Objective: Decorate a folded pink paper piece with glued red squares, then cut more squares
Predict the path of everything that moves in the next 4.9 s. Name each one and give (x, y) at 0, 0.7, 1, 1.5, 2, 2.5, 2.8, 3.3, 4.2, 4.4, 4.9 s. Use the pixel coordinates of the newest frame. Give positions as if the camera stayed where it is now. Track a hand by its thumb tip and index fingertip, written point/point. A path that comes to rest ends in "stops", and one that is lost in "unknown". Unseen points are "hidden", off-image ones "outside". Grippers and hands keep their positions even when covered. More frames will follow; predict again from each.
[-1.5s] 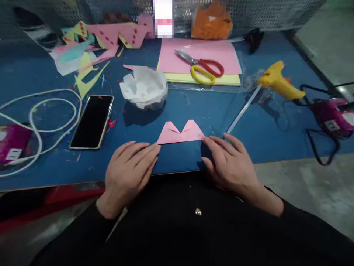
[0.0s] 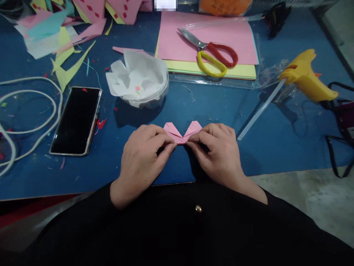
left hand: (172, 141)/(173, 145) (169, 139)/(166, 146) (171, 140)/(173, 142) (183, 155)/(186, 144) (184, 158)/(187, 141) (184, 159)/(188, 142) (184, 158)/(188, 143) (183, 160)/(182, 144) (170, 145)/(172, 147) (171, 146)/(170, 148) (171, 140)/(170, 143)
right hand: (188, 140)/(188, 141) (190, 139)/(191, 142) (190, 139)/(192, 142) (196, 138)/(197, 142) (200, 139)/(200, 141) (207, 138)/(203, 137) (212, 139)/(208, 130) (198, 159)/(196, 144) (197, 147)/(189, 144) (193, 140)/(187, 143) (187, 137)/(186, 140)

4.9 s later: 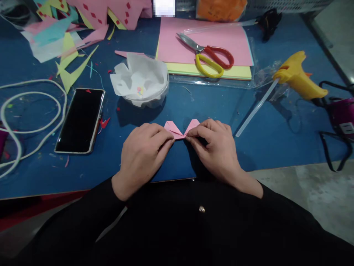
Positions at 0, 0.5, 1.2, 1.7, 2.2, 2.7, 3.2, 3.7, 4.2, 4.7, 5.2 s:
yellow hot glue gun: (296, 75) (296, 75) (296, 75) (296, 75) (296, 75) (296, 75) (296, 75) (296, 75) (296, 75) (296, 75) (289, 74)
left hand: (172, 138)/(171, 141) (174, 134)/(172, 138) (174, 135)/(176, 138) (177, 147)/(182, 138) (180, 152)/(186, 138) (180, 152)/(183, 140) (178, 153)/(185, 138) (156, 162)/(160, 144) (187, 162)/(185, 140) (174, 149)/(180, 136) (169, 143)/(172, 143)
right hand: (188, 135)/(187, 138) (189, 134)/(188, 138) (189, 134)/(188, 137) (196, 134)/(194, 136) (202, 137)/(199, 126) (186, 163)/(184, 140) (193, 156)/(201, 135) (199, 156)/(203, 136) (196, 154)/(196, 136) (262, 113)/(269, 86) (286, 77)/(287, 76)

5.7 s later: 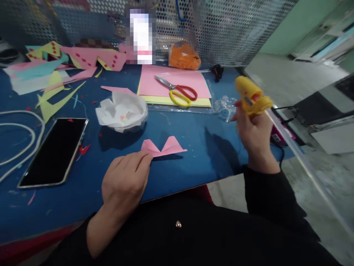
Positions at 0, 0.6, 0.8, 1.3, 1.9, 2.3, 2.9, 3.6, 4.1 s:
yellow hot glue gun: (226, 124) (205, 164) (200, 172) (196, 174) (195, 173) (195, 173) (199, 175) (202, 174) (217, 170)

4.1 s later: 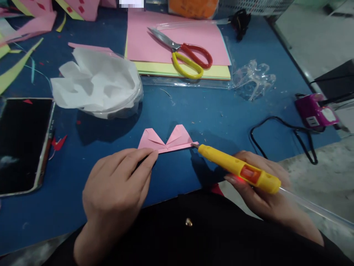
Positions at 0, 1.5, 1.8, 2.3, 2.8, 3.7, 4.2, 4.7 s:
yellow hot glue gun: (242, 170) (236, 169) (236, 172) (238, 173) (237, 172) (180, 182) stops
left hand: (148, 164)/(156, 154) (147, 164)/(159, 153) (147, 165)/(158, 153) (149, 164)/(159, 154) (145, 166)/(150, 157) (134, 172)/(137, 162) stops
right hand: (226, 172)/(231, 172) (223, 173)/(231, 176) (224, 176)/(230, 174) (226, 177)/(232, 178) (219, 177)/(217, 175) (174, 185)/(180, 183) (173, 184)/(181, 182) (170, 184)/(182, 181)

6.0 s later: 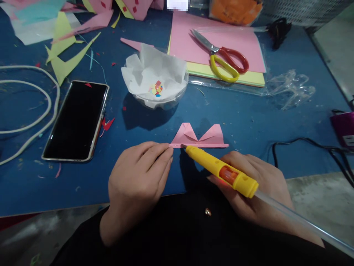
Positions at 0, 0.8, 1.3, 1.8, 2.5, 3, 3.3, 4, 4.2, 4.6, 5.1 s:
yellow hot glue gun: (223, 171) (220, 155) (298, 142) outside (318, 87) stops
left hand: (169, 158)/(173, 149) (171, 159)/(174, 150) (169, 158)/(174, 150) (168, 156)/(172, 147) (168, 153)/(173, 148) (183, 151)/(185, 145) (194, 146)/(192, 148) (196, 142)/(194, 144) (195, 147)/(198, 147) (202, 164)/(201, 147) (202, 168)/(202, 148)
right hand: (212, 174)/(220, 175) (219, 163)/(226, 167) (270, 151)/(257, 152) (339, 97)/(326, 105) (323, 99)/(349, 81) (211, 141)/(208, 144) (209, 142)/(207, 146) (210, 139)/(207, 143) (210, 138)/(207, 144) (210, 139)/(208, 141) (203, 179)/(203, 148)

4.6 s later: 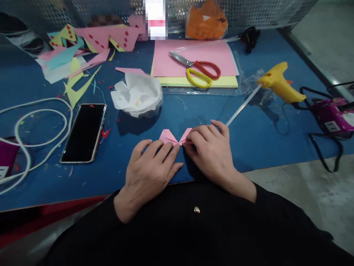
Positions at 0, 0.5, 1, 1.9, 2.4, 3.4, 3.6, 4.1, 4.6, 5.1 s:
left hand: (180, 160)/(179, 146) (180, 163)/(180, 147) (178, 162)/(179, 146) (168, 169)/(165, 150) (181, 172)/(182, 150) (171, 167)/(170, 147) (159, 167)/(160, 146) (174, 173)/(175, 150) (178, 172)/(181, 150) (153, 168)/(158, 148)
right hand: (187, 139)/(186, 141) (180, 172)/(181, 146) (188, 168)/(196, 143) (189, 168)/(197, 143) (183, 170)/(186, 144) (187, 170)/(198, 143) (189, 169)/(199, 143) (184, 173)/(191, 144) (179, 173)/(186, 145) (197, 169)/(204, 144)

